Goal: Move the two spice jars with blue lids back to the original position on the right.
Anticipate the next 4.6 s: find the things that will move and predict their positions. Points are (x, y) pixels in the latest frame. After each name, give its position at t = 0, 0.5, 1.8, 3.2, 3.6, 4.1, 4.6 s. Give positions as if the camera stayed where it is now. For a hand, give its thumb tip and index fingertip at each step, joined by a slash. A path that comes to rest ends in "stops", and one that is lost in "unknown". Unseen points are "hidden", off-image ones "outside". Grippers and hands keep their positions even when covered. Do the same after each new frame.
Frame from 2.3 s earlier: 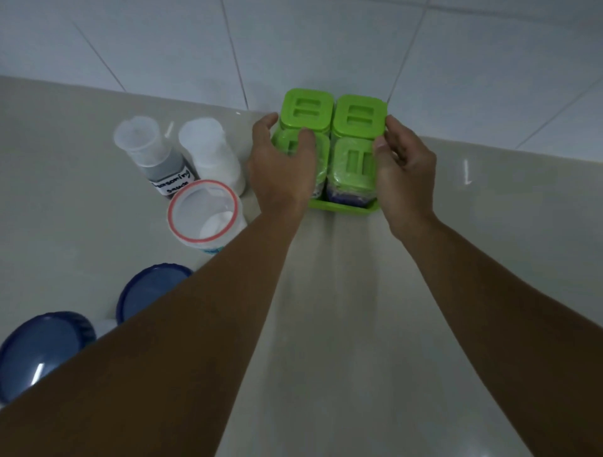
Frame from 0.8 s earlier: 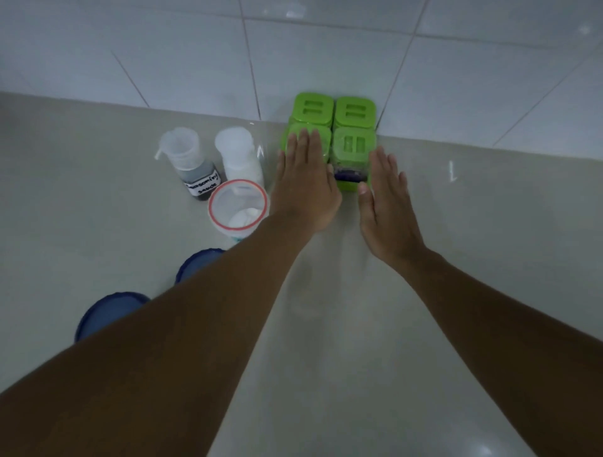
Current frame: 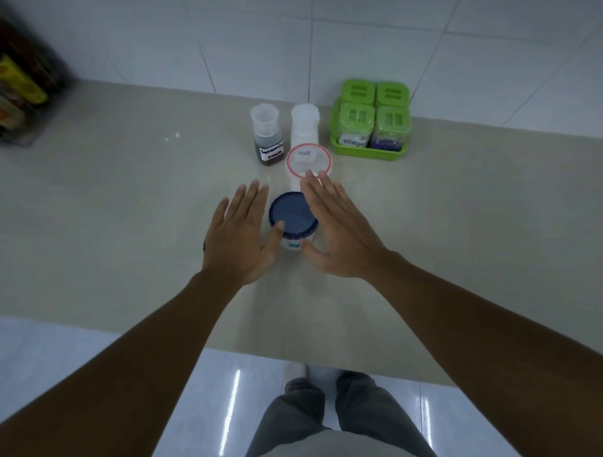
blue-lidded MSG jar: (248, 241) (256, 243) (441, 120) (438, 108) (433, 111) stops
blue-lidded sugar jar: (294, 220) (302, 218) (504, 161) (490, 154) (482, 121) (472, 120) (473, 115)
left hand: (278, 222)/(260, 185) (277, 257)/(258, 211) (455, 137)/(451, 88) (424, 141)/(445, 100) (423, 194)/(422, 176) stops
right hand: (304, 237)/(309, 181) (294, 240)/(305, 192) (489, 172)/(530, 137) (477, 162)/(512, 131) (472, 128)/(500, 100) (466, 138)/(487, 101) (467, 133)/(483, 96)

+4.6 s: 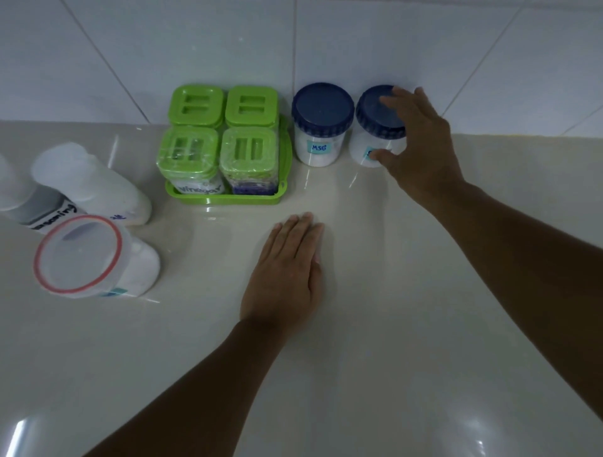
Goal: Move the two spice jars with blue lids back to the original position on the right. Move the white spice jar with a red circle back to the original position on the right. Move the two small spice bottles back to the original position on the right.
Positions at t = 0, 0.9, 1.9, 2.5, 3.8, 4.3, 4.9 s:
white jar with red-ringed lid: (94, 257) (94, 257) (246, 258) (457, 166) (437, 128) stops
left hand: (308, 256)/(311, 223) (76, 354)/(61, 317) (160, 322)/(163, 275) (347, 243)/(337, 204) (349, 239)/(339, 204) (285, 281)/(282, 245) (45, 265)/outside
right hand: (373, 154)/(388, 98) (128, 316)/(113, 236) (232, 292)/(266, 224) (433, 190)/(491, 137) (427, 162)/(479, 105) (351, 257)/(343, 196) (121, 254)/(101, 190)

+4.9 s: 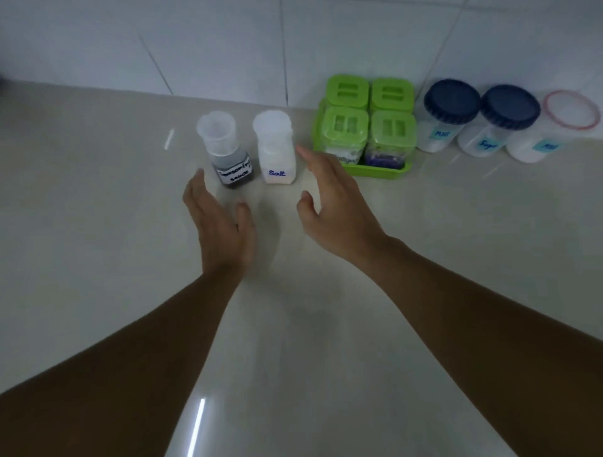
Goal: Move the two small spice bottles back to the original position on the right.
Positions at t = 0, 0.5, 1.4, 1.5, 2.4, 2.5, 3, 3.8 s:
small seasoning sauce bottle: (226, 150) (228, 144) (438, 180) (484, 180) outside outside outside outside
small white salt bottle: (275, 146) (275, 142) (505, 183) (555, 187) outside outside outside outside
left hand: (237, 201)/(201, 173) (243, 142)/(214, 123) (479, 184)/(448, 162) (520, 184)/(485, 158) outside outside outside (557, 216)/(548, 190)
right hand: (307, 196)/(301, 146) (251, 147)/(283, 120) (512, 182)/(557, 153) (558, 187)/outside outside outside outside outside

